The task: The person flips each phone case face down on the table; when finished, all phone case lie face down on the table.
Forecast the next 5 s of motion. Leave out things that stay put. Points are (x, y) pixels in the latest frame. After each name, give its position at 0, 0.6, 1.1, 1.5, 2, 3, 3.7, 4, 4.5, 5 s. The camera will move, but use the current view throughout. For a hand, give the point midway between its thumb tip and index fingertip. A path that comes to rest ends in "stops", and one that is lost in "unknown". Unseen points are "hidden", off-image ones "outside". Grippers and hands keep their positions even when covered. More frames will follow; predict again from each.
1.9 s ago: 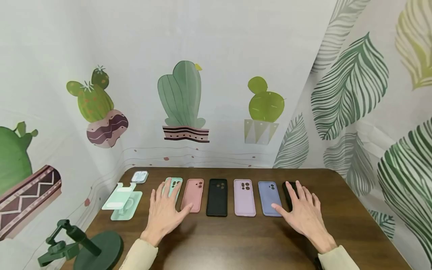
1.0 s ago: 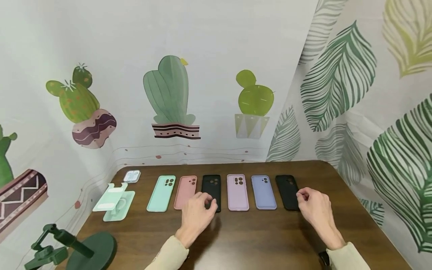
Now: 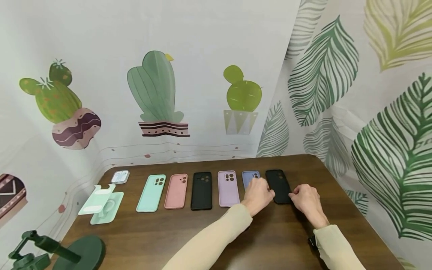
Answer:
left hand: (269, 196) (277, 194) (277, 195) (277, 193) (282, 196) (288, 184) (282, 187) (282, 191) (281, 197) (281, 197)

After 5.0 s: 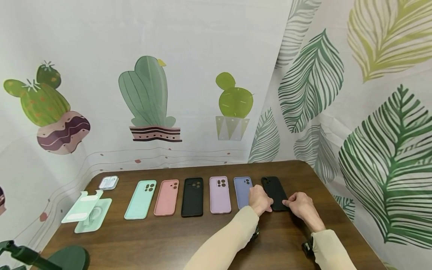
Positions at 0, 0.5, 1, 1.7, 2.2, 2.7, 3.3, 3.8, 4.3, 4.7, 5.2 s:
blue phone case: (244, 193) (244, 193) (244, 193) (244, 193) (245, 193) (246, 194) (248, 193) stops
left hand: (272, 202) (271, 200) (256, 199) (240, 198) (239, 199) (238, 199) (240, 200) (249, 199) (254, 195) stops
right hand: (288, 204) (289, 199) (272, 201) (256, 204) (257, 207) (259, 207) (259, 205) (261, 200) (262, 199) (261, 199) (258, 204)

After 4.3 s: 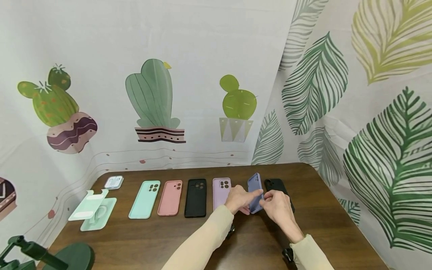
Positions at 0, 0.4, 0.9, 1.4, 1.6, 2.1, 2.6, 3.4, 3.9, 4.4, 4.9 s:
left hand: (257, 197) (260, 197) (257, 197) (251, 194) (250, 194) (248, 198) (247, 203) (244, 205) (245, 201) (226, 200) (214, 205)
right hand: (265, 201) (264, 201) (261, 206) (257, 209) (258, 210) (260, 209) (263, 209) (263, 208) (259, 204) (243, 203) (235, 205)

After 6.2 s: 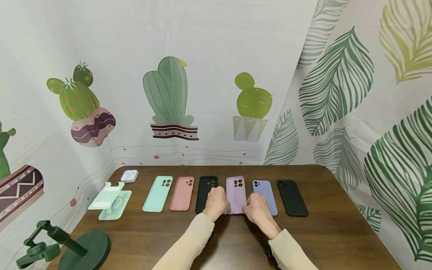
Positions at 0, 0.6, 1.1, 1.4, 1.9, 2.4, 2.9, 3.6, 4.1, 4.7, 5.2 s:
left hand: (227, 207) (232, 206) (242, 202) (245, 201) (244, 199) (235, 195) (232, 198) (230, 206) (230, 203) (202, 200) (200, 204)
right hand: (248, 210) (249, 205) (250, 202) (249, 202) (247, 199) (240, 208) (244, 209) (248, 210) (247, 208) (224, 205) (216, 211)

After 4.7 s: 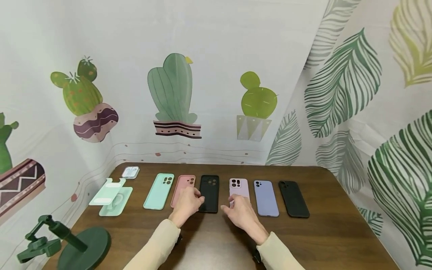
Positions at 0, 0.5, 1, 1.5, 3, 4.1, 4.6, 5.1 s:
left hand: (204, 198) (201, 203) (196, 205) (199, 207) (217, 197) (203, 200) stops
right hand: (225, 205) (217, 210) (219, 209) (219, 209) (220, 199) (220, 209) stops

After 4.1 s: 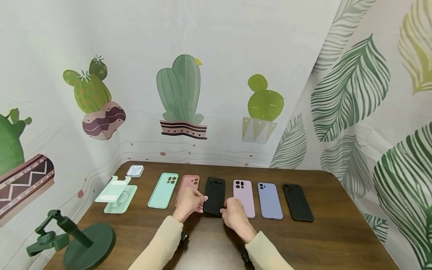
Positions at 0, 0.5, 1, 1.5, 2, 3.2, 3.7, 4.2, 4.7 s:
left hand: (208, 200) (208, 203) (208, 203) (205, 200) (189, 196) (178, 200) (178, 200) (180, 202) (186, 197)
right hand: (223, 210) (225, 212) (224, 211) (222, 208) (208, 204) (196, 204) stops

